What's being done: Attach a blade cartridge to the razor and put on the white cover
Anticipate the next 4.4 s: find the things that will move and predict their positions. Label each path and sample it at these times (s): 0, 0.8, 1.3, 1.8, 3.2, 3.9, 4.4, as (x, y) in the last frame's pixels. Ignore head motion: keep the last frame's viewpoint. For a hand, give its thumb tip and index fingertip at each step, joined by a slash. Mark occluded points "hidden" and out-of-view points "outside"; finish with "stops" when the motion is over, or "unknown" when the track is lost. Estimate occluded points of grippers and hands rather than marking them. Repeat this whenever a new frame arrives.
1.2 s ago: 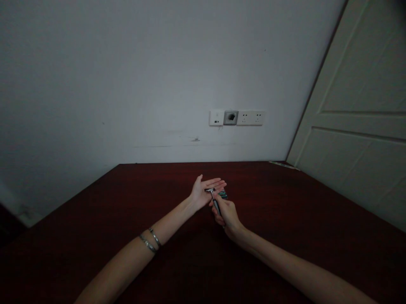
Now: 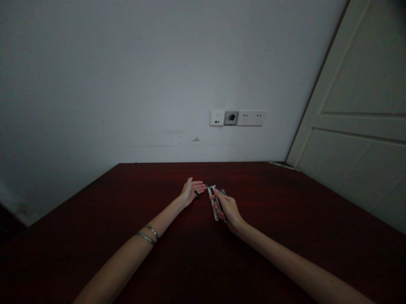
razor handle with grey grip: (218, 199) (218, 191) (216, 178) (207, 175) (203, 176) (200, 179) (201, 183)
white toothbrush: (213, 203) (213, 203) (213, 203) (213, 203) (232, 173) (220, 173) (219, 176)
left hand: (193, 178)/(203, 182) (197, 175)/(201, 179) (208, 180)/(210, 181) (213, 178)/(212, 178) (208, 179)/(207, 177) (202, 184)/(203, 184) (202, 186)/(204, 185)
right hand: (216, 190)/(211, 199) (216, 184)/(210, 185) (214, 175)/(215, 175) (218, 176)/(218, 175) (231, 175)/(228, 171) (233, 181)/(220, 173) (234, 181)/(220, 175)

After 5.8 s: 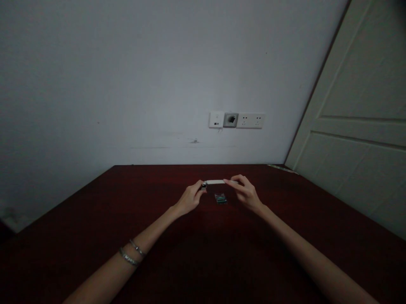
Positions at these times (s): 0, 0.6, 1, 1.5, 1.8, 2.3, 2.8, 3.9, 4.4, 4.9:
white toothbrush: (223, 182) (226, 173) (226, 172) (224, 176) (228, 176) (231, 172) (221, 184) (222, 193) (219, 204) (226, 189)
left hand: (205, 190)/(207, 190) (212, 194)/(209, 192) (213, 191)/(209, 191) (214, 191)/(211, 192) (213, 190)/(210, 191) (213, 190)/(210, 190) (213, 189)/(213, 186) (214, 192)/(213, 189) stops
right hand: (235, 187)/(224, 180) (237, 181)/(227, 172) (233, 180)/(226, 171) (237, 181)/(224, 175) (240, 181)/(228, 175) (239, 180)/(232, 171) (222, 187)/(218, 197) (223, 198)/(219, 207) (220, 203)/(217, 211) (224, 197)/(221, 204)

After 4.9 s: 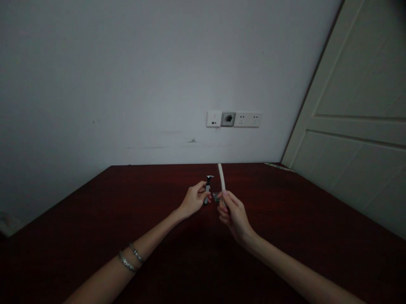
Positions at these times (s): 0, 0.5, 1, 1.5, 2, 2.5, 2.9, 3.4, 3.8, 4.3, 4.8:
razor handle with grey grip: (207, 189) (207, 189) (208, 189) (207, 187) (209, 188) (210, 187) (210, 188) (207, 183) stops
white toothbrush: (223, 188) (216, 205) (222, 192) (214, 205) (219, 197) (223, 195) (217, 203) (222, 192) (222, 192) (222, 189) (221, 193)
right hand: (222, 197)/(219, 203) (218, 204)/(216, 213) (220, 201)/(217, 209) (216, 205)/(213, 214) (218, 203)/(216, 211) (220, 204)/(218, 212) (218, 205)/(215, 214) (222, 196)/(219, 201) (222, 195)/(219, 201) (222, 195)/(219, 200) (223, 199)/(219, 205)

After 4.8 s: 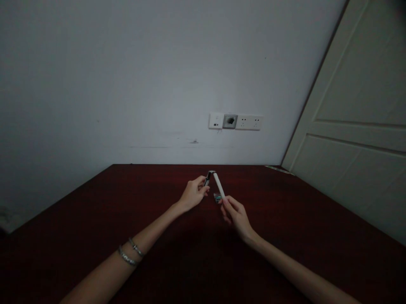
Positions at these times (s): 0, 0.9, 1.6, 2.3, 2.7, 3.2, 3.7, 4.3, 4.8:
razor handle with grey grip: (207, 182) (205, 182) (204, 185) (206, 187) (203, 188) (205, 189) (204, 187) (207, 195) (205, 191)
white toothbrush: (222, 193) (221, 193) (224, 195) (233, 191) (231, 195) (225, 198) (226, 195) (228, 187) (232, 187)
left hand: (209, 188)/(210, 185) (204, 186)/(207, 185) (204, 188)/(208, 187) (203, 187)/(208, 186) (198, 187)/(206, 183) (200, 189)/(208, 185) (198, 185)/(205, 183) (210, 198)/(209, 197) (207, 195)/(207, 194)
right hand: (223, 199)/(219, 205) (226, 196)/(224, 197) (229, 197)/(226, 198) (235, 194)/(233, 198) (233, 196)/(234, 207) (231, 197)/(231, 206) (230, 196)/(230, 203) (232, 190)/(229, 194) (234, 190)/(231, 192)

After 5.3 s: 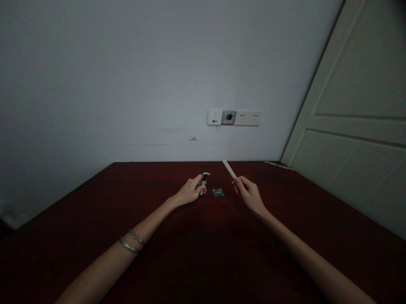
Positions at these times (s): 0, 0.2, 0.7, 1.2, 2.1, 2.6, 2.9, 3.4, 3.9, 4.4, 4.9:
white toothbrush: (234, 177) (225, 184) (226, 183) (216, 200) (217, 198) (223, 193) (237, 186) (225, 196) (225, 185) (224, 177) (222, 178)
left hand: (205, 186)/(207, 186) (206, 187)/(209, 186) (207, 186)/(209, 185) (206, 185)/(209, 184) (207, 186)/(210, 185) (201, 180)/(208, 177) (198, 178)/(207, 174) (197, 180)/(208, 178) (202, 182)/(205, 182) (205, 185)/(205, 185) (205, 185)/(206, 185)
right hand: (237, 181)/(234, 187) (226, 187)/(222, 193) (225, 191)/(221, 198) (218, 199)/(216, 208) (216, 203)/(213, 212) (224, 195)/(224, 205) (238, 190)/(240, 199) (231, 196)/(232, 206) (230, 188)/(226, 194) (228, 180)/(225, 182) (227, 180)/(224, 183)

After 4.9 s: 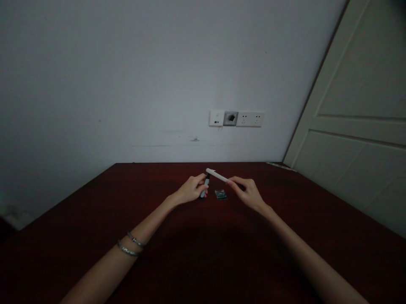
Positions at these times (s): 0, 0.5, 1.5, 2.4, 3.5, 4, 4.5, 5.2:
razor handle with grey grip: (206, 183) (204, 178) (206, 178) (207, 175) (206, 173) (201, 174) (200, 172) (205, 184)
white toothbrush: (225, 180) (221, 182) (218, 186) (213, 197) (212, 199) (218, 187) (216, 193) (222, 195)
left hand: (208, 187)/(208, 187) (204, 182)/(205, 182) (205, 183)/(208, 182) (213, 184)/(213, 180) (210, 184)/(211, 181) (202, 180)/(204, 176) (200, 177)/(204, 174) (198, 184)/(207, 181)
right hand: (230, 182)/(227, 185) (221, 188)/(217, 195) (218, 193)/(215, 201) (215, 198)/(213, 207) (213, 198)/(211, 208) (220, 190)/(216, 196) (220, 196)/(219, 204) (227, 195)/(227, 203)

